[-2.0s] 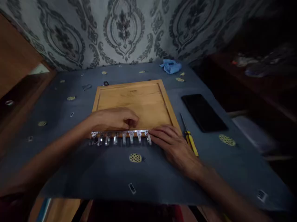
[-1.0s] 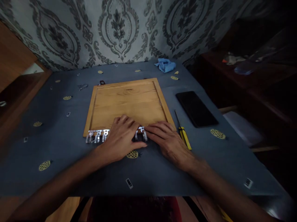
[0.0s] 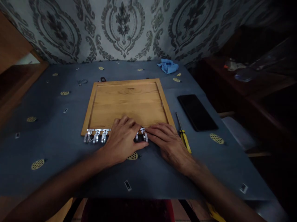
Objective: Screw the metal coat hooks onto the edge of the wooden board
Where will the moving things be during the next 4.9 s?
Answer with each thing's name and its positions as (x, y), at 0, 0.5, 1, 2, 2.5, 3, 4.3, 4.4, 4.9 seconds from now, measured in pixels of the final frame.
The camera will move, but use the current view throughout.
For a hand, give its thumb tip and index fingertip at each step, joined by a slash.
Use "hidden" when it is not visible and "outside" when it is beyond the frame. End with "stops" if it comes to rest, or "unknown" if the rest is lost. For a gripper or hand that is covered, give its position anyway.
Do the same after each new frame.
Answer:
small metal screw: (143, 125) (143, 125) hidden hidden (149, 128) (143, 129) stops
right hand: (154, 139)/(140, 132) (145, 125)/(144, 127) (146, 123)/(146, 126) (149, 121)/(146, 123) (150, 128)/(153, 132) (144, 129)/(147, 133) (144, 130)/(147, 135) (144, 130)/(147, 135) (148, 132)/(147, 137)

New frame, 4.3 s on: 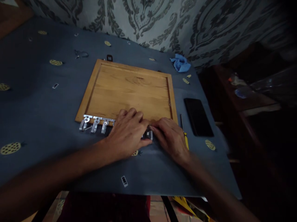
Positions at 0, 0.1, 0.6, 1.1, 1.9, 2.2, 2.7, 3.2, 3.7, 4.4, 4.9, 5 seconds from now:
small metal screw: (149, 126) (150, 126) (150, 127) (152, 128) (154, 130) (150, 127) (150, 127) (152, 130) hidden hidden hidden hidden
right hand: (151, 127)/(151, 132) (151, 127)/(151, 132) (154, 129)/(151, 134) (160, 139)/(154, 138) (158, 133)/(158, 136) (153, 128)/(154, 131) (151, 127)/(153, 131) (157, 131)/(155, 134) (151, 153)/(140, 145) (156, 160)/(150, 150) (152, 142)/(149, 143) (156, 143)/(154, 145)

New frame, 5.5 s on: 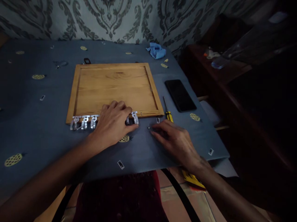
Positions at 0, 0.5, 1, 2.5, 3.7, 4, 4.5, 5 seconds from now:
small metal screw: (149, 128) (147, 129) (147, 128) (139, 114) (137, 115) stops
right hand: (153, 130)/(151, 128) (150, 129)/(146, 127) (149, 128)/(149, 131) (140, 112)/(140, 116) (135, 113)/(138, 116) (135, 112)/(136, 115) stops

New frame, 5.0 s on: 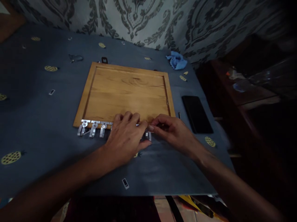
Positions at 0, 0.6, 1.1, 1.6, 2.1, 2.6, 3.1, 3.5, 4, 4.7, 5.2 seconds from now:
yellow and black screwdriver: (179, 116) (179, 116) (293, 155) (192, 123) (182, 124) (185, 125) (182, 122) (185, 119) (185, 117) (200, 123) (189, 122)
right hand: (148, 126)/(151, 130) (182, 145)/(187, 134) (273, 142)/(272, 143) (200, 115)/(193, 117) (188, 118)/(184, 118) (185, 121)/(186, 118) (174, 118)/(170, 108) (169, 113)/(174, 116) (172, 114)/(171, 111) (182, 116)/(182, 115) (176, 117)/(176, 116)

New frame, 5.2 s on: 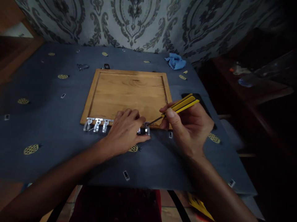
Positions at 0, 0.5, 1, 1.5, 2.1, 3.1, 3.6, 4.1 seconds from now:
yellow and black screwdriver: (174, 109) (174, 110) (171, 110) (167, 110) (182, 112) (180, 112) (175, 113) (169, 111)
right hand: (165, 108)/(167, 108) (164, 109)/(167, 110) (166, 110)/(162, 104) (159, 114)/(159, 105) (174, 109)/(176, 112) (170, 109)/(174, 108) (163, 112)/(169, 111) (153, 118)/(165, 112)

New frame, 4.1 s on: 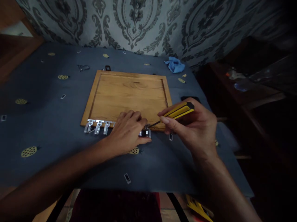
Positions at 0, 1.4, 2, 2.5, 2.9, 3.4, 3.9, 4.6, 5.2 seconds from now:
yellow and black screwdriver: (172, 115) (168, 113) (184, 118) (183, 118) (179, 117) (178, 119) (176, 119) (178, 118) (176, 127)
right hand: (156, 121)/(168, 116) (153, 113)/(163, 118) (177, 111)/(178, 117) (173, 113)/(175, 117) (166, 115)/(171, 116) (165, 116)/(172, 117) (166, 120)/(174, 120) (168, 116)/(176, 119) (161, 128)/(165, 122)

